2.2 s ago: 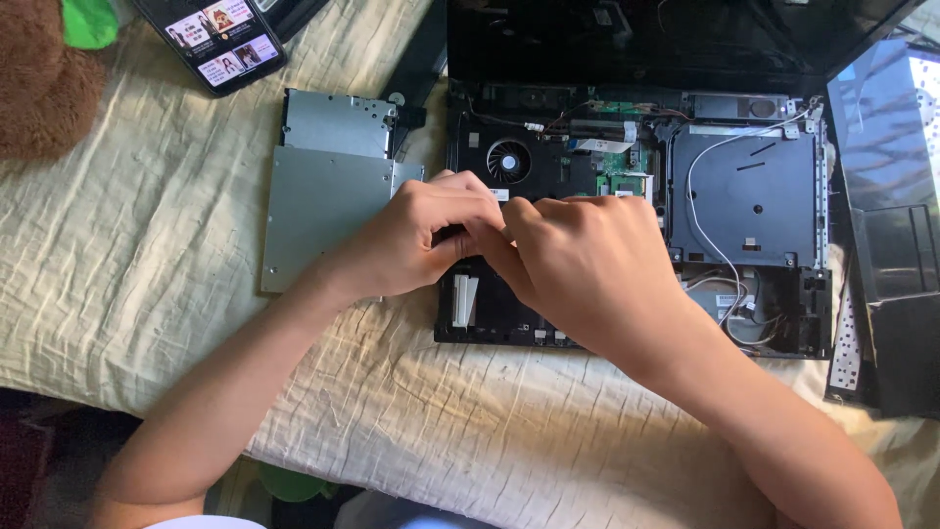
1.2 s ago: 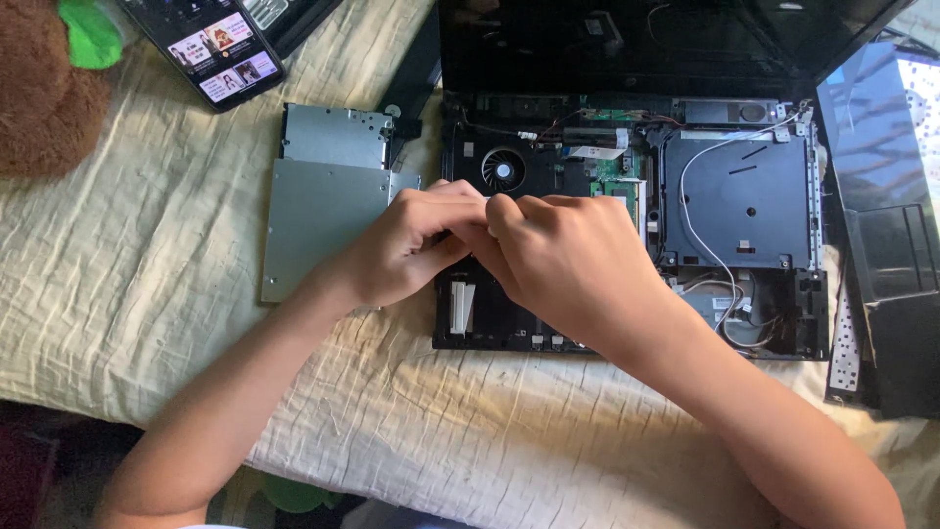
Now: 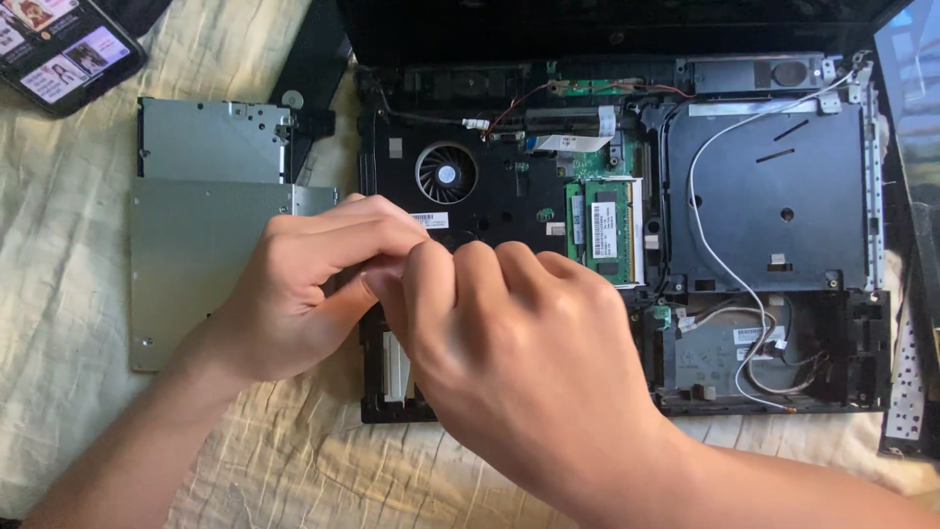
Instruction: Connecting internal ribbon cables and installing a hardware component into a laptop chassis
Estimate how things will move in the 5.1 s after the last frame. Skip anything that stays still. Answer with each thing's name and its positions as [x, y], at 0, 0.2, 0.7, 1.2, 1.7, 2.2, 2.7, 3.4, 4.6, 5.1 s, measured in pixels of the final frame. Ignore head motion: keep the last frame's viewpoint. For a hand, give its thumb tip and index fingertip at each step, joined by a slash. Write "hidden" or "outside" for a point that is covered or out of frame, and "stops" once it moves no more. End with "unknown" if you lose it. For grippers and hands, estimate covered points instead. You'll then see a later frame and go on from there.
left hand: [395, 289]/[427, 267] [408, 291]/[425, 270] [396, 277]/[429, 259] [395, 262]/[435, 248] [412, 288]/[437, 254] [412, 309]/[425, 271] [411, 293]/[404, 295] [435, 316]/[418, 315] [428, 300]/[416, 317] [410, 289]/[399, 286]
right hand: [408, 255]/[457, 299] [430, 277]/[451, 297] [436, 281]/[444, 290] [434, 287]/[433, 283] [439, 287]/[434, 282] [447, 278]/[439, 258] [421, 246]/[471, 249] [420, 282]/[458, 307] [432, 278]/[442, 298] [364, 293]/[435, 301]

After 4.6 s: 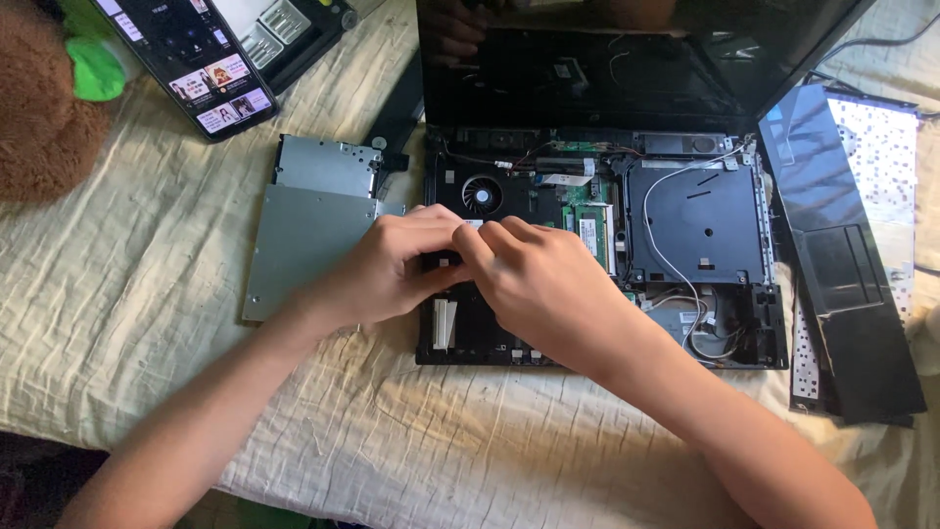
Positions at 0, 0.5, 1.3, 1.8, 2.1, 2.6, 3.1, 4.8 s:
left hand: [474, 270]/[466, 279] [459, 269]/[455, 262] [474, 283]/[481, 262] [468, 268]/[472, 266] [466, 271]/[471, 265] [468, 290]/[450, 284] [446, 289]/[454, 281] unknown
right hand: [480, 250]/[484, 264] [443, 251]/[485, 256] [450, 257]/[490, 252] [467, 239]/[489, 242] [476, 242]/[494, 237] [467, 270]/[463, 260] [459, 285]/[463, 277] [453, 310]/[457, 297]

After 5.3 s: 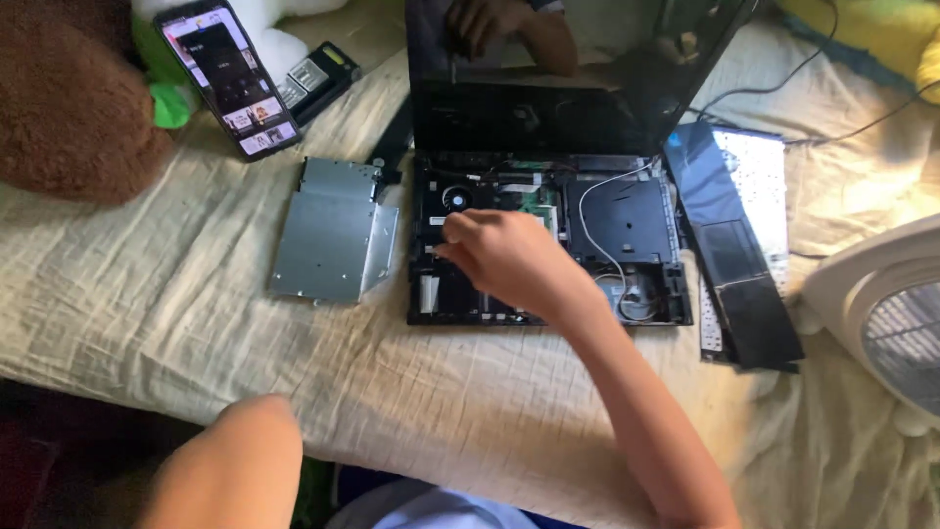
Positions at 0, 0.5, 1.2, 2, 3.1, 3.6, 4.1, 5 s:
small white screwdriver: hidden [658, 137] [680, 126] [655, 127] [651, 134] [666, 130] [608, 122] [521, 132]
right hand: [448, 249]/[456, 246] [635, 141]/[645, 138] [674, 141]/[670, 123] [637, 130]/[650, 126] [649, 118]/[656, 123] [653, 116]/[662, 122] [601, 107]/[609, 119] [513, 131]/[516, 130]

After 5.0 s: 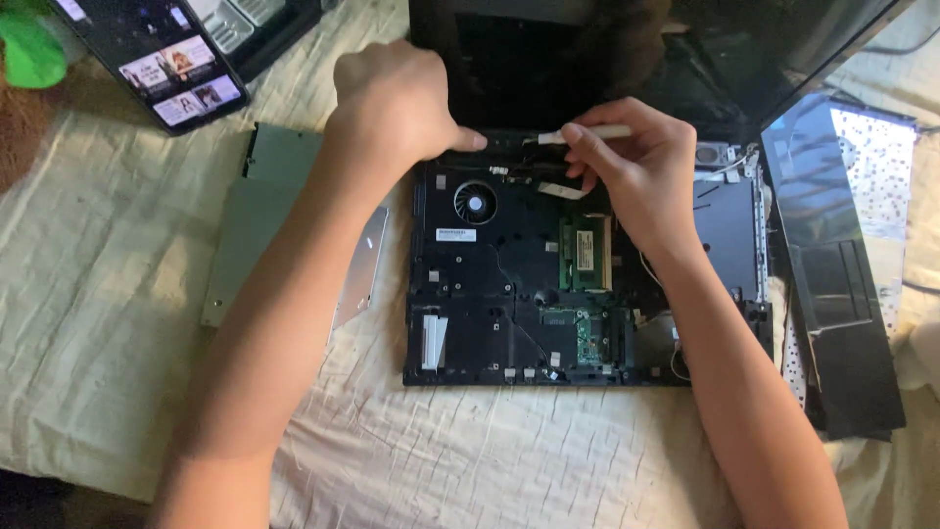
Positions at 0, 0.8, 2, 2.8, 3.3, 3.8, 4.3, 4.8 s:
silver optical disc drive: [253, 223] [253, 223] [253, 223] [253, 223] [253, 223] [253, 223] [280, 240] [231, 286]
left hand: [476, 142]/[407, 104] [474, 143]/[406, 108] [473, 144]/[406, 106] [476, 131]/[402, 146] [332, 97]/[281, 95] [337, 143]/[317, 119] [329, 144]/[307, 102] [330, 134]/[329, 100]
right hand: [570, 132]/[574, 128] [567, 141]/[574, 134] [564, 140]/[571, 140] [578, 123]/[582, 132] [582, 117]/[587, 125] [579, 115]/[582, 126] [577, 119]/[581, 127] [573, 122]/[576, 127]

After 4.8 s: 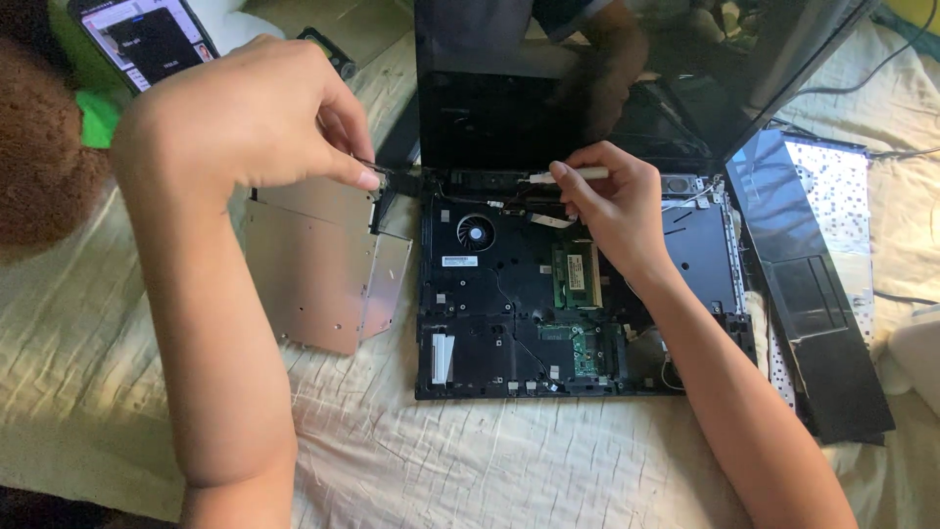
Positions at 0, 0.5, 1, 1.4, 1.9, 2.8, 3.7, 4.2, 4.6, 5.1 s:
silver optical disc drive: [320, 247] [373, 256] hidden hidden hidden [821, 188] [686, 251] [686, 253] [841, 274] [674, 262]
small white screwdriver: [566, 175] [564, 179] [577, 172] [661, 162] [883, 137] [903, 135] hidden hidden hidden [668, 186]
left hand: [356, 184]/[355, 158] [364, 212]/[362, 198] [381, 174]/[369, 155] outside outside [526, 100]/outside [555, 230]/[520, 177] [547, 233]/[511, 184] [579, 251]/[554, 206] [552, 343]/[574, 267]
right hand: [558, 171]/[562, 175] [555, 175]/[560, 179] [562, 179]/[564, 168] [746, 112]/[712, 78] [822, 119]/[804, 171] [867, 133]/[842, 157] [731, 207]/[742, 239] [725, 212]/[759, 255] [775, 176]/[798, 203] [660, 179]/[670, 178]

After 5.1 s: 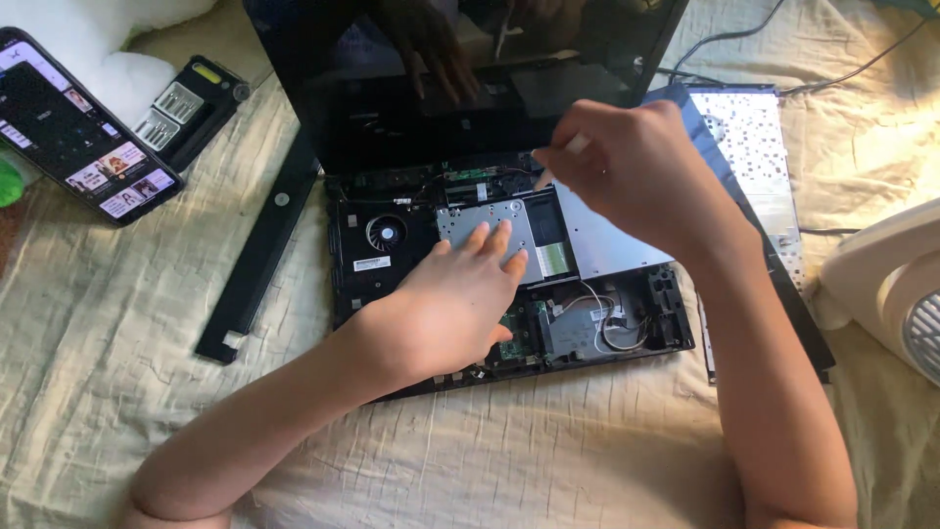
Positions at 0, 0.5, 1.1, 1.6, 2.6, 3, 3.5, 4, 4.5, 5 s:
silver optical disc drive: [566, 238] [560, 238] [564, 240] [555, 237] [551, 250] [550, 254] [558, 232] [550, 247] stops
small white screwdriver: [562, 160] [539, 180] [533, 185] [534, 186] [518, 203] hidden hidden hidden hidden hidden
left hand: [500, 335]/[510, 255] [478, 321]/[516, 251] [474, 328]/[517, 255] [509, 271]/[521, 256] [524, 258]/[510, 267] [525, 256]/[513, 260] [507, 274]/[501, 256] [476, 294]/[494, 269] [509, 278]/[506, 273] [509, 279]/[511, 269]
right hand: [552, 155]/[563, 151] [527, 175]/[534, 169] [521, 174]/[535, 171] [512, 156]/[569, 191] [519, 184]/[529, 185] [518, 172]/[510, 161] [513, 170]/[516, 156] [490, 167]/[526, 178] [507, 176]/[531, 182] [512, 180]/[513, 171]

